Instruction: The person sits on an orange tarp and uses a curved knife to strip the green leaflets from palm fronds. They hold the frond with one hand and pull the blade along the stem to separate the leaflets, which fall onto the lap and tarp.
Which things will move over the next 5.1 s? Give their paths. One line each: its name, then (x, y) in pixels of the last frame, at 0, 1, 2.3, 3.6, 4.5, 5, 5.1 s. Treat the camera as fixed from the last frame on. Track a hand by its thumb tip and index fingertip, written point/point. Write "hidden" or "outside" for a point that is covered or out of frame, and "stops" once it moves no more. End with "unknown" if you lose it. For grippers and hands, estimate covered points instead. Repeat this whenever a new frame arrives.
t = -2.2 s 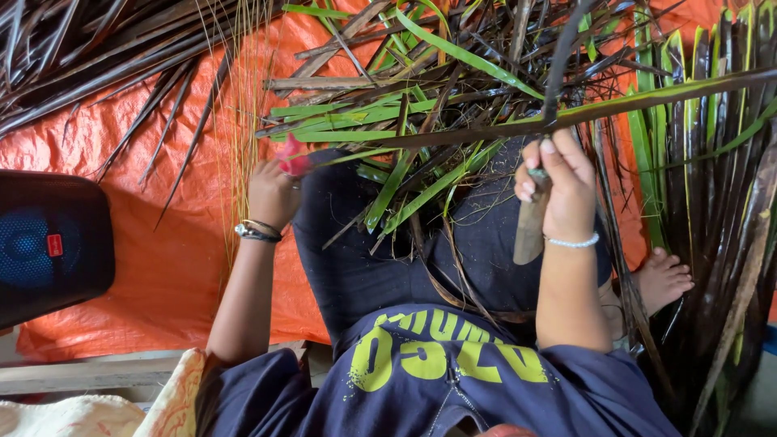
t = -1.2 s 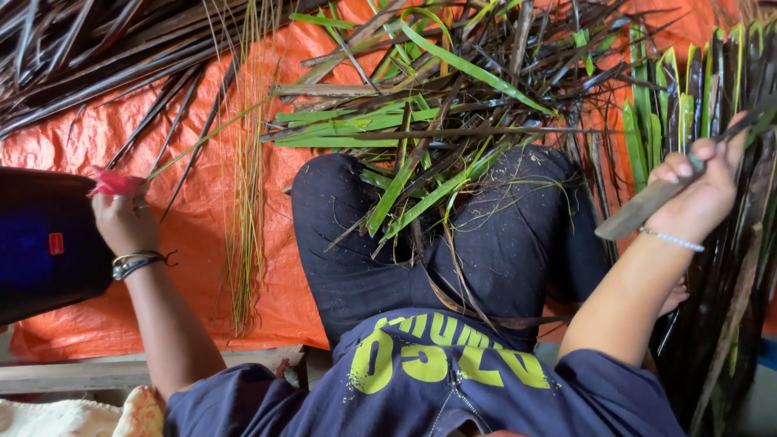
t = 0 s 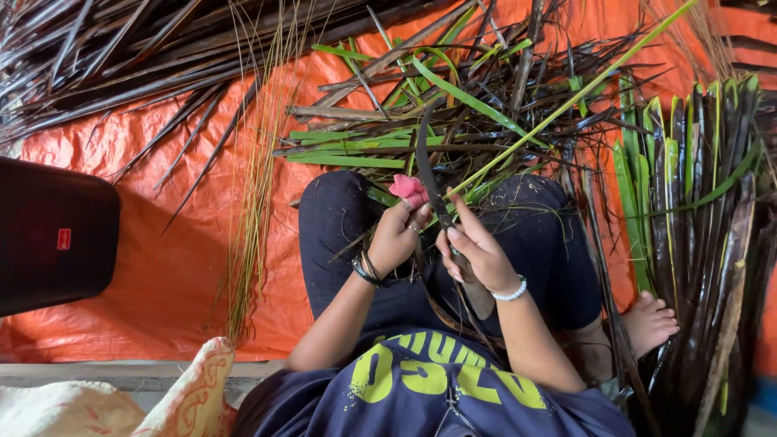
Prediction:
curved knife with wooden handle: (442, 212) (434, 200) (436, 212) (528, 174) (624, 162) (708, 217) (624, 190)
long thin palm leaflet rib: (568, 106) (564, 102) (569, 133) (555, 140) (495, 155) (271, 125) (267, 111)
left hand: (431, 205)/(438, 207) (429, 202)/(434, 205) (432, 210)/(433, 227) (362, 208)/(369, 212) (227, 207)/(244, 204) (187, 213)/(192, 212) (221, 206)/(237, 190)
right hand: (454, 232)/(448, 192) (452, 227)/(440, 184) (458, 245)/(441, 205) (532, 195)/(537, 147) (621, 177)/(652, 135) (736, 195)/(704, 218) (618, 199)/(651, 156)

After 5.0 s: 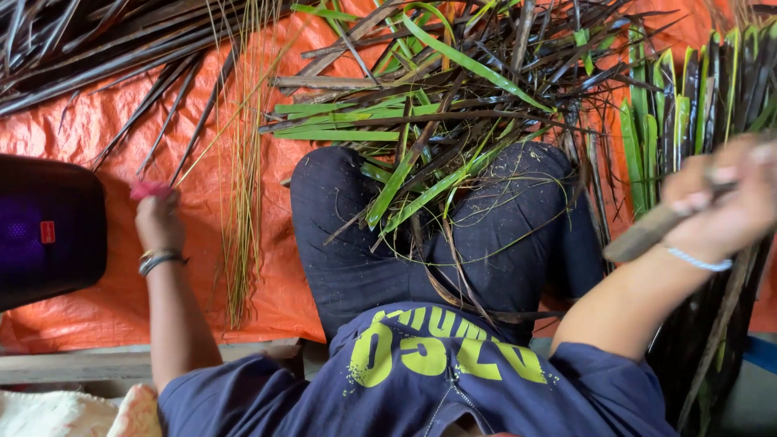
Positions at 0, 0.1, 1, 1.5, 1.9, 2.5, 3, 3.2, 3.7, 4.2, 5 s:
curved knife with wooden handle: (726, 180) (635, 153) (419, 170) (420, 170) (421, 174) (531, 136) (435, 168) (494, 144) (506, 138) (528, 127) (608, 120)
long thin palm leaflet rib: (253, 95) (246, 80) (537, 88) (533, 89) (529, 106) (520, 104) (531, 108) (521, 107) (518, 110) (511, 111) (479, 116)
left hand: (173, 195)/(177, 193) (208, 186)/(223, 168) (412, 174)/(408, 164) (405, 175)/(412, 172) (410, 167)/(412, 169) (359, 173)/(362, 175) (392, 178)/(397, 175) (383, 185)/(387, 179) (368, 182)/(375, 177) (333, 184)/(348, 173) (239, 199)/(253, 180)
right hand: (759, 154)/(720, 181) (629, 163)/(667, 114) (430, 189)/(419, 152) (433, 193)/(421, 156) (433, 193)/(422, 157) (537, 154)/(538, 104) (449, 186)/(440, 148) (501, 157)/(497, 114) (511, 152)/(511, 103) (528, 143)/(539, 92) (613, 118)/(638, 69)

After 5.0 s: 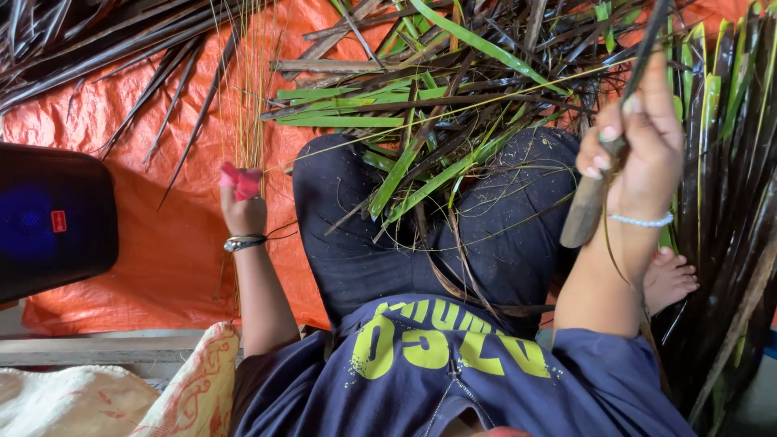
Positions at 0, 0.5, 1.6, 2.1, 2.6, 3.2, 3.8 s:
curved knife with wooden handle: (625, 107) (743, 139) (431, 179) (432, 187) (528, 135) (454, 175) (514, 139)
long thin palm leaflet rib: (486, 102) (228, 83) (531, 90) (503, 94) (508, 107) (504, 97) (508, 106)
left hand: (243, 189)/(256, 169) (202, 197)/(206, 183) (419, 177)/(422, 183) (416, 192)/(425, 197) (403, 208)/(410, 215) (408, 204)/(412, 211) (401, 217)/(403, 228)
right hand: (630, 105)/(660, 50) (767, 104)/(751, 134) (452, 194)/(429, 163) (457, 204)/(426, 173) (534, 139)/(510, 114) (475, 187)/(446, 154) (529, 151)/(500, 109)

